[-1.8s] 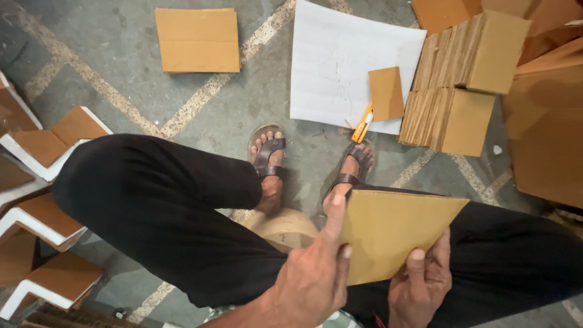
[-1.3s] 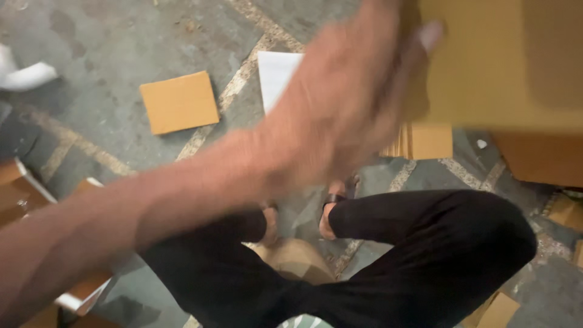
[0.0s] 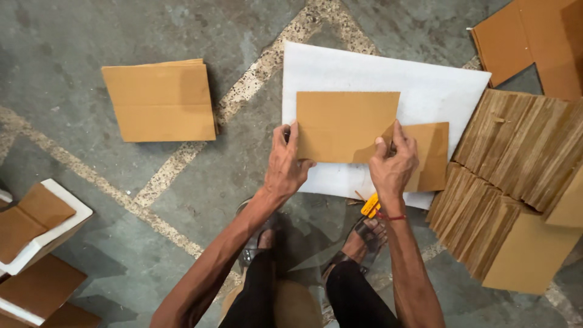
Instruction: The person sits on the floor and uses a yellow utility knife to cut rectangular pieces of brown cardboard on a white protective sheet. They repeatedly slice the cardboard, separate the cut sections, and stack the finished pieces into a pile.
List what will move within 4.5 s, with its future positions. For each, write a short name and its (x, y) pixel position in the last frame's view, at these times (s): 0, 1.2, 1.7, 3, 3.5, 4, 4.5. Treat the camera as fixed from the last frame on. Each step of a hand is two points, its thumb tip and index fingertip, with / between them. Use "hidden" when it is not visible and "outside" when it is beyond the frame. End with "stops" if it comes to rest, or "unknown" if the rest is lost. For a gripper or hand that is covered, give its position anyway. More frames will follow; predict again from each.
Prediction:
large brown cardboard sheets: (345, 127) (345, 125) (348, 130) (368, 103) (362, 112) (359, 117) (358, 118)
small brown cardboard piece: (424, 157) (424, 157) (424, 157) (341, 122) (337, 122) stops
left hand: (312, 164)/(298, 118) (284, 149)/(291, 117) (319, 146)/(328, 112) (305, 145)/(310, 107) stops
right hand: (379, 141)/(396, 122) (383, 137)/(396, 128) (378, 134)/(391, 123) (358, 116)/(365, 101) (350, 114)/(359, 100) stops

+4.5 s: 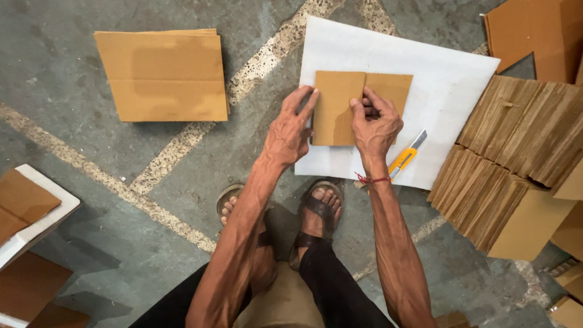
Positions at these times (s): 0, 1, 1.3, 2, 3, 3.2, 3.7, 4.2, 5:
left hand: (307, 136)/(317, 92) (314, 150)/(315, 92) (314, 150)/(315, 92) (315, 150)/(316, 90) (318, 152)/(316, 90) (316, 151)/(314, 93) (325, 148)/(315, 95) (327, 124)/(345, 80) (325, 117)/(344, 79)
right hand: (355, 101)/(365, 89) (354, 101)/(365, 88) (354, 101)/(365, 89) (353, 102)/(362, 91) (352, 102)/(362, 89) (351, 101)/(363, 88) (354, 101)/(365, 88) (364, 101)/(376, 85) outside/(215, 322)

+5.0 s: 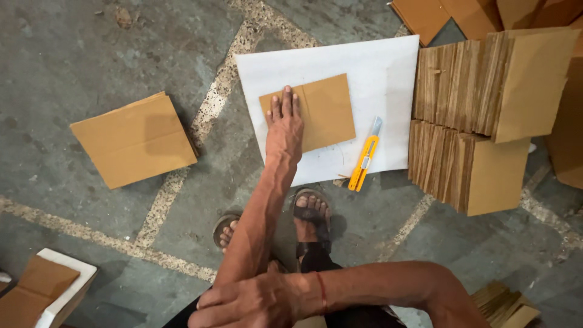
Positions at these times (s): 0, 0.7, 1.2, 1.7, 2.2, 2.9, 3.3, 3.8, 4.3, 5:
yellow utility knife: (365, 159) (365, 159) (368, 144) (314, 255) (303, 263) (290, 273) (293, 303) (300, 299) (293, 309) (281, 275)
left hand: (290, 130)/(293, 94) (287, 127)/(293, 90) (284, 127)/(290, 90) (292, 111)/(295, 86) (293, 118)/(297, 86) stops
right hand: outside (250, 313)/(230, 285) (355, 158)/(379, 140) (325, 263)/(309, 235) outside/(274, 324) (311, 284)/(283, 257) (313, 304)/(274, 289) (312, 312)/(282, 298) (316, 309)/(274, 300) (303, 280)/(269, 255)

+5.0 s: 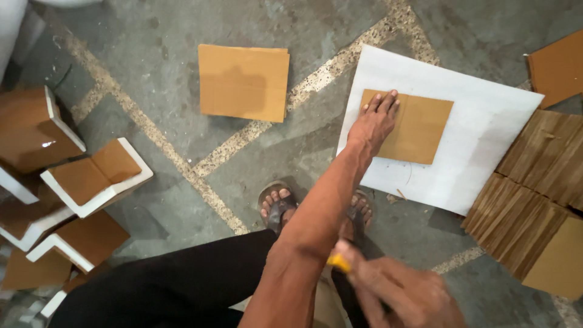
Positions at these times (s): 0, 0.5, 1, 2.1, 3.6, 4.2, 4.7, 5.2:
yellow utility knife: (342, 262) (337, 260) (418, 159) (410, 138) (405, 147) (400, 179) (393, 199) (409, 148)
left hand: (376, 127)/(396, 100) (378, 125)/(396, 100) (382, 133)/(397, 104) (395, 139)/(400, 100) (387, 140)/(398, 103) (374, 138)/(400, 102) (373, 139)/(400, 102) (389, 131)/(398, 100)
right hand: (360, 277)/(344, 239) (354, 271)/(343, 237) (415, 155)/(429, 136) (403, 135)/(421, 121) (403, 147)/(411, 130) (397, 179)/(404, 163) (390, 200)/(399, 183) (407, 148)/(419, 131)

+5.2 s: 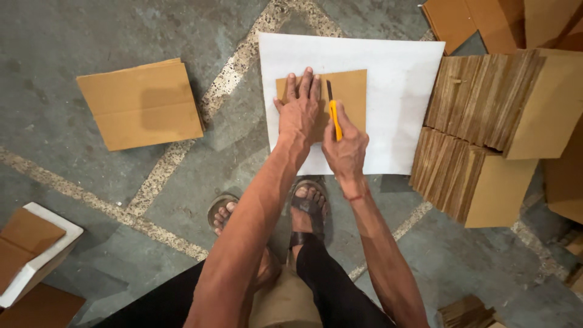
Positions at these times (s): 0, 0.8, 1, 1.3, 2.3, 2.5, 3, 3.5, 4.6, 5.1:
yellow utility knife: (335, 120) (329, 104) (330, 113) (334, 150) (330, 109) (327, 100) (332, 146) (342, 147) (333, 147) (341, 171)
left hand: (318, 106)/(316, 73) (318, 115)/(317, 74) (313, 108)/(316, 74) (305, 115)/(316, 73) (319, 113)/(317, 74) (316, 112)/(317, 74) (306, 109)/(316, 72) (312, 123)/(316, 77) (305, 114)/(317, 75) (306, 124)/(315, 77)
right hand: (333, 121)/(339, 101) (326, 105)/(330, 86) (329, 115)/(330, 97) (332, 152)/(334, 135) (326, 109)/(332, 91) (325, 104)/(329, 85) (332, 149)/(333, 132) (336, 149)/(345, 129) (332, 151)/(332, 135) (339, 172)/(342, 153)

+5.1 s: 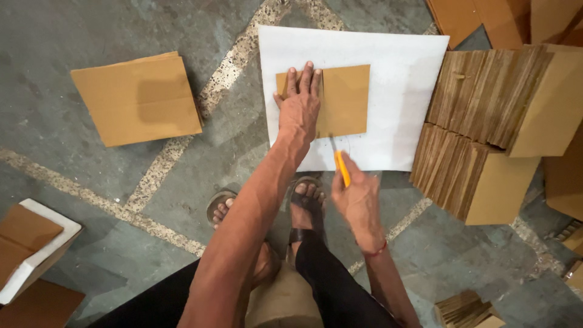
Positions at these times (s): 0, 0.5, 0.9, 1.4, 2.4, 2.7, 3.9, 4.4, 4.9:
yellow utility knife: (343, 169) (330, 110) (328, 102) (331, 125) (332, 171) (339, 156) (329, 134) (366, 120) (372, 122)
left hand: (306, 120)/(316, 72) (318, 109)/(316, 71) (316, 108)/(316, 70) (306, 106)/(315, 70) (308, 113)/(335, 83) (309, 114)/(336, 83) (326, 122)/(333, 84) (302, 113)/(313, 67) (300, 114)/(312, 69)
right hand: (340, 170)/(343, 150) (325, 111)/(332, 92) (324, 105)/(330, 84) (331, 127)/(330, 110) (331, 174)/(334, 156) (334, 157)/(341, 140) (326, 138)/(331, 119) (350, 121)/(372, 107) (358, 121)/(374, 117)

